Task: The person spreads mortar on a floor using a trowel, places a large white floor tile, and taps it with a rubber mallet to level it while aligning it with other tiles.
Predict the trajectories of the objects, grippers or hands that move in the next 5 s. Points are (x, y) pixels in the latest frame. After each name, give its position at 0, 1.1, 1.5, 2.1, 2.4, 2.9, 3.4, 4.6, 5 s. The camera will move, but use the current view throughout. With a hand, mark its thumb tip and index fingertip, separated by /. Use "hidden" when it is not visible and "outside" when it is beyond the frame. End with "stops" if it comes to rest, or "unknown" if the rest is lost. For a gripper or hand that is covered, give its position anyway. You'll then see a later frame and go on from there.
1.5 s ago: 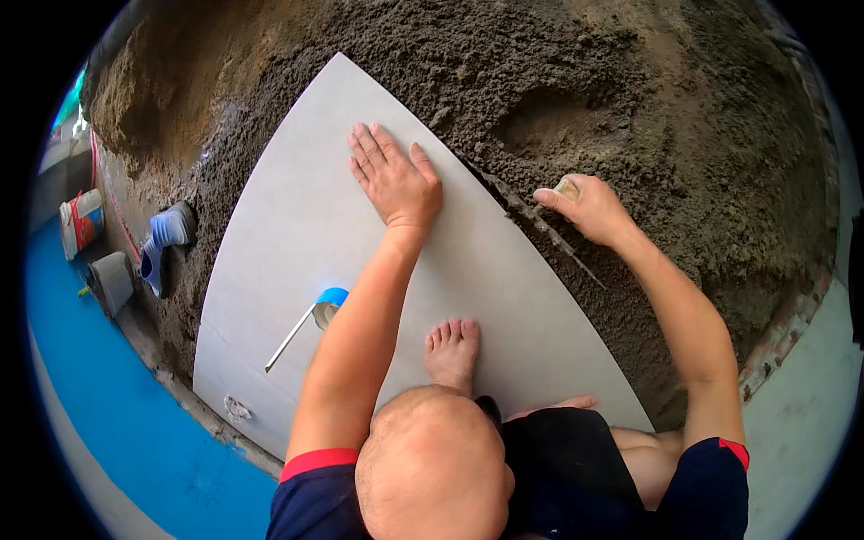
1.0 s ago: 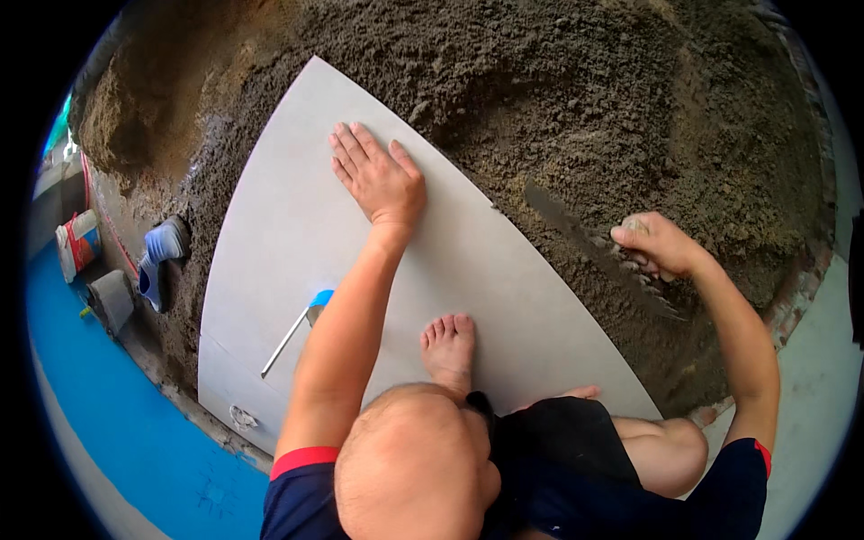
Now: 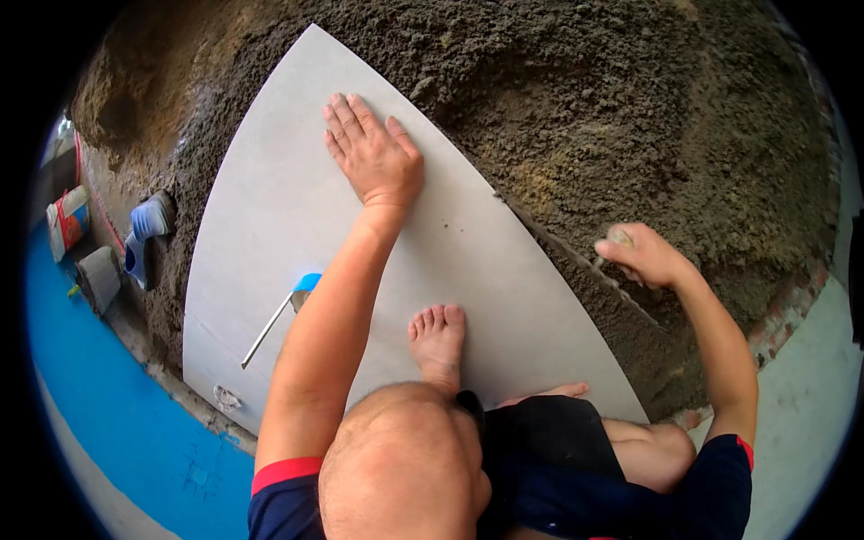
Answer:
notched steel trowel with wooden handle: (587, 263) (674, 418) (639, 436) (665, 416) (663, 427) (647, 422) (693, 401) (653, 399) (683, 407)
right hand: (597, 243)/(619, 258) (687, 404)/(684, 423) (645, 429)/(650, 435) (671, 409)/(674, 414) (672, 419)/(675, 422) (658, 417)/(661, 416) (699, 397)/(697, 403) (670, 395)/(673, 394) (694, 413)/(686, 420)

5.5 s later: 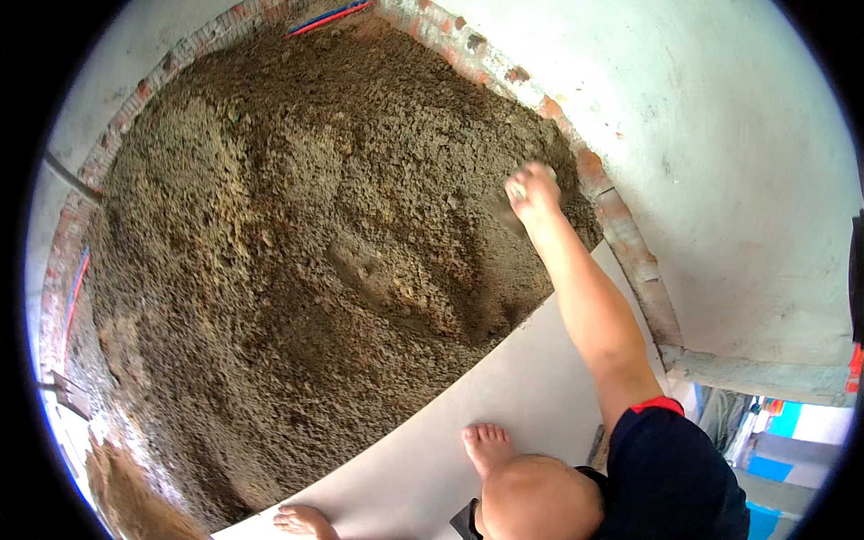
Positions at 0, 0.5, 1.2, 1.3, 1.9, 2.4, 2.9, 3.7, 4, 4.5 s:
notched steel trowel with wooden handle: (517, 196) (521, 104) (606, 222) (581, 230) (543, 300) (448, 287) (428, 204) (549, 226) (488, 276) (511, 283)
right hand: (525, 168)/(531, 170) (503, 143)/(507, 126) (578, 256)/(585, 240) (547, 257)/(550, 247) (575, 316)/(576, 306) (457, 281)/(460, 272) (458, 214)/(471, 212) (589, 223)/(584, 217) (513, 289)/(507, 286) (539, 248)/(534, 239)

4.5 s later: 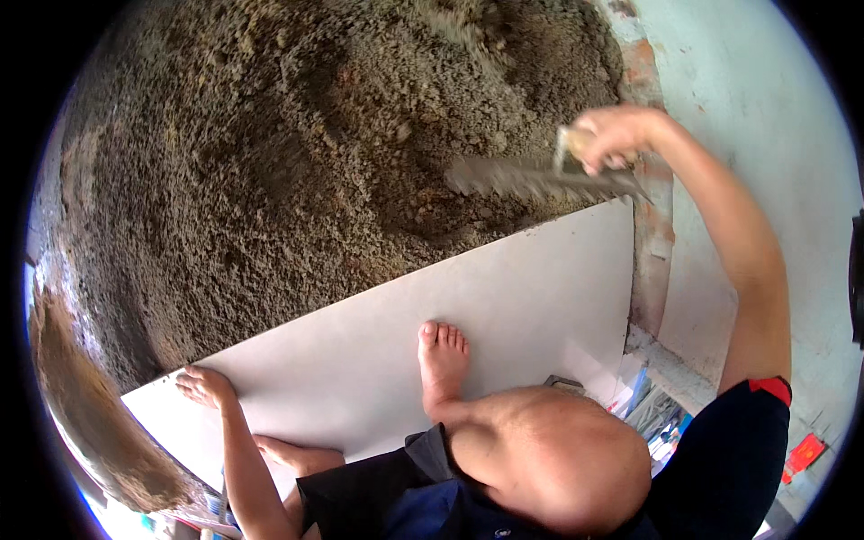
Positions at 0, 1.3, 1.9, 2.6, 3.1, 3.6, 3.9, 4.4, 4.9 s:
notched steel trowel with wooden handle: (547, 177) (609, 170) (525, 96) (529, 54) stops
right hand: (590, 158)/(585, 148) (633, 165)/(633, 155) (544, 95)/(540, 79) (530, 226)/(539, 185) (387, 223)/(371, 224) (249, 276)/(222, 271) (257, 305)/(245, 292) (351, 417)/(327, 373) (620, 438)/(627, 423)

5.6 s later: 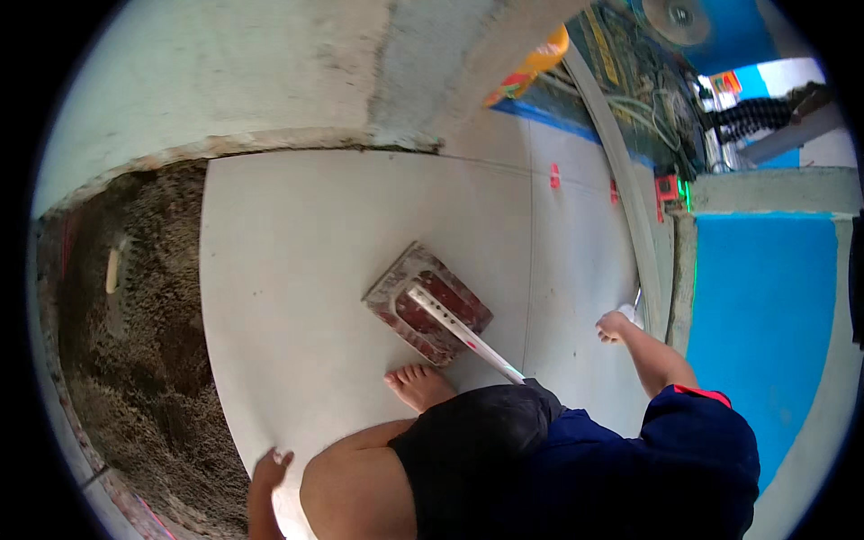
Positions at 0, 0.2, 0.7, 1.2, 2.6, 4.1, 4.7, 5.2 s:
white-headed rubber mallet: (632, 310) (632, 310) (634, 313) (602, 313) (189, 326) (182, 311) (201, 292) (53, 316)
long metal straightedge: (625, 178) (625, 178) (625, 178) (625, 178) (551, 153) hidden hidden hidden
left hand: (288, 461)/(268, 451) (251, 403)/(239, 389) (168, 316)/(157, 305) (278, 323)/(270, 291) (193, 302)/(178, 318) (223, 380)/(201, 364) (280, 483)/(266, 491) unknown
right hand: (599, 337)/(597, 333) (625, 368)/(625, 364) (621, 334)/(641, 310) (579, 362)/(596, 324) (553, 125)/(546, 123) (210, 330)/(233, 318) (197, 292)/(204, 267) (62, 353)/(66, 334)

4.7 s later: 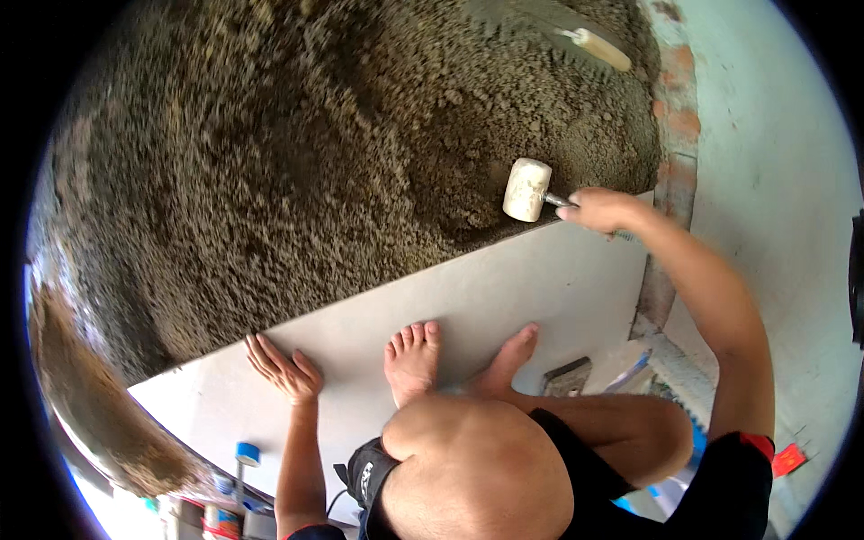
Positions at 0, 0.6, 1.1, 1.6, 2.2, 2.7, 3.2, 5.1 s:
white-headed rubber mallet: (548, 197) outside (576, 188) outside (576, 172) (582, 85) (579, 157) (78, 199)

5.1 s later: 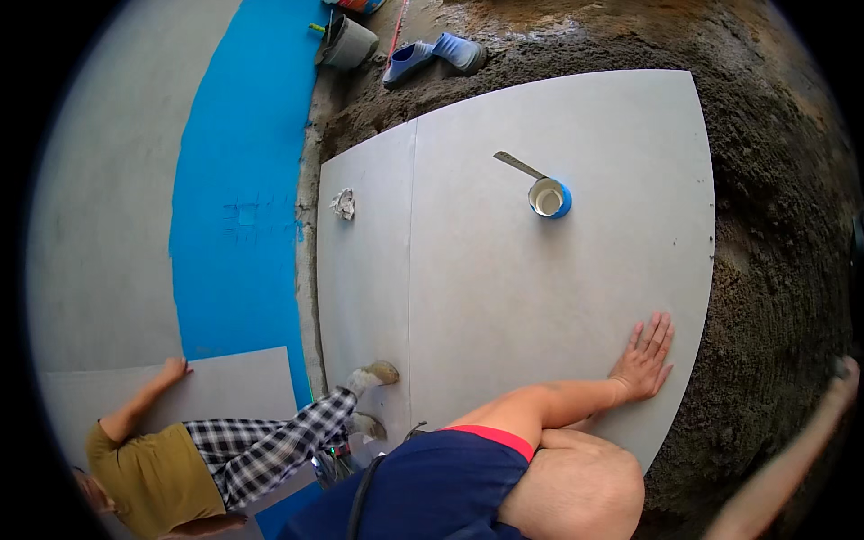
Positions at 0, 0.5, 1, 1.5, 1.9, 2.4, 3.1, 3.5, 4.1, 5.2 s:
white-headed rubber mallet: (842, 369) (819, 290) (780, 287) (746, 276) (776, 289) outside outside hidden outside (556, 501)
right hand: (832, 324)/(817, 324) (814, 325)/(806, 340) (770, 325)/(771, 331) (752, 325)/(755, 329) (750, 322)/(745, 330) outside outside outside outside (542, 481)/(543, 476)

